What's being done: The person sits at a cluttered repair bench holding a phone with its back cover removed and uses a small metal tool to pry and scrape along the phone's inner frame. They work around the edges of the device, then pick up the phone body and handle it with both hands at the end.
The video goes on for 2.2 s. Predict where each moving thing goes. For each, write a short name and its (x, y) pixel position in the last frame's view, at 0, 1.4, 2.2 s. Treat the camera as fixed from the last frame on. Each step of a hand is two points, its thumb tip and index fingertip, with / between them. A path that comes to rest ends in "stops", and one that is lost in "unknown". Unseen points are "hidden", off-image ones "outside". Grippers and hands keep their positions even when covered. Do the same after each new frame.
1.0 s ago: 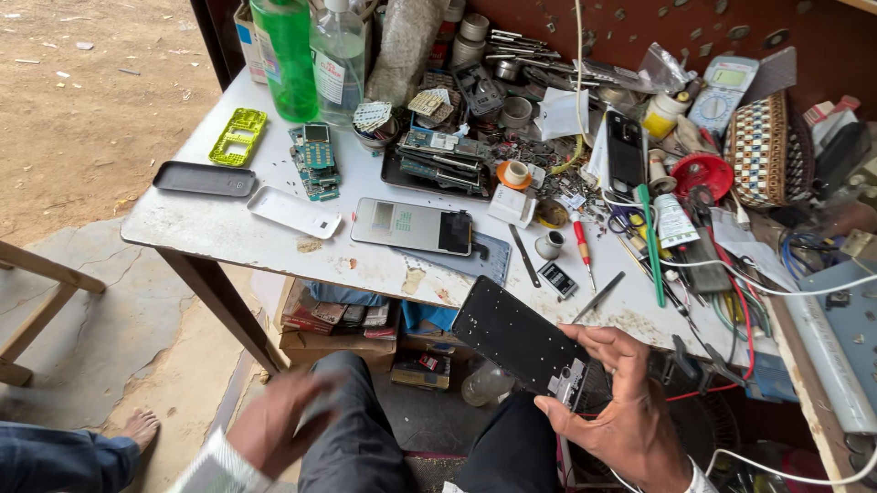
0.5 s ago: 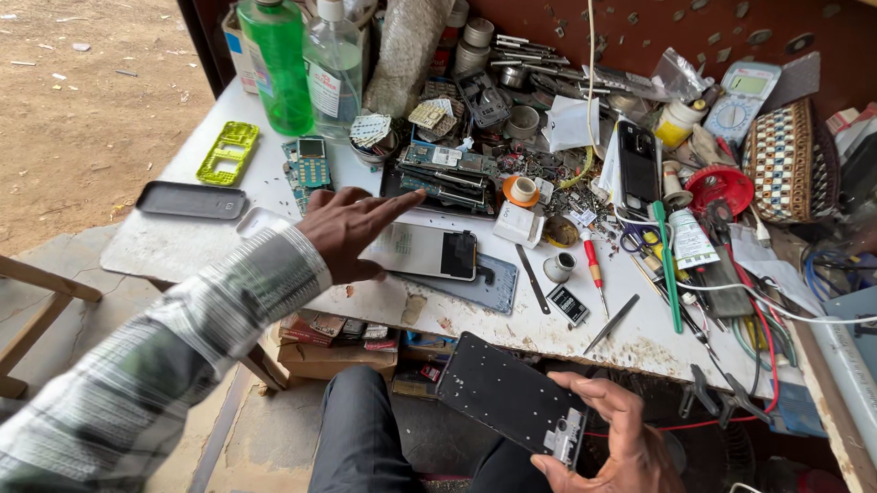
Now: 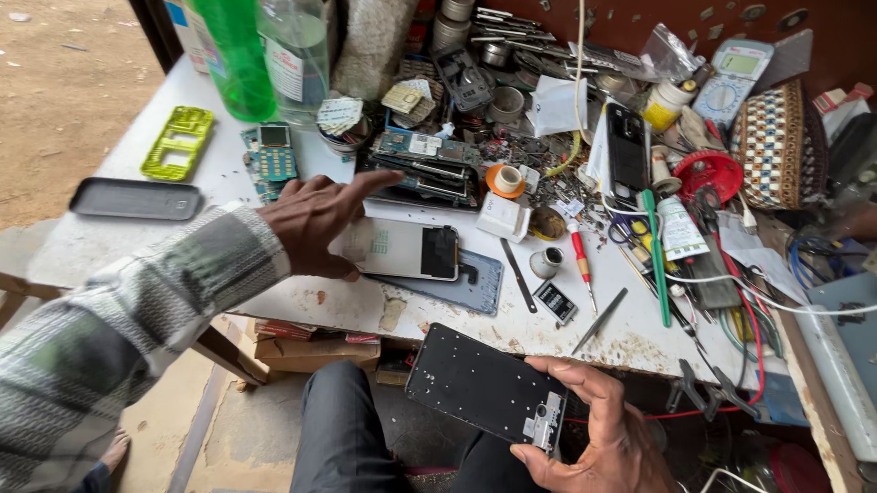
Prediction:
black phone frame with metal end plate: (485, 389) (486, 279) (480, 268)
silver-backed phone screen panel: (395, 248) (361, 365) (451, 427)
left hand: (351, 287)/(395, 177) (319, 411)/(275, 343) (404, 484)/(331, 389)
right hand: (521, 448)/(563, 371) (510, 331)/(545, 258) (493, 471)/(492, 459)

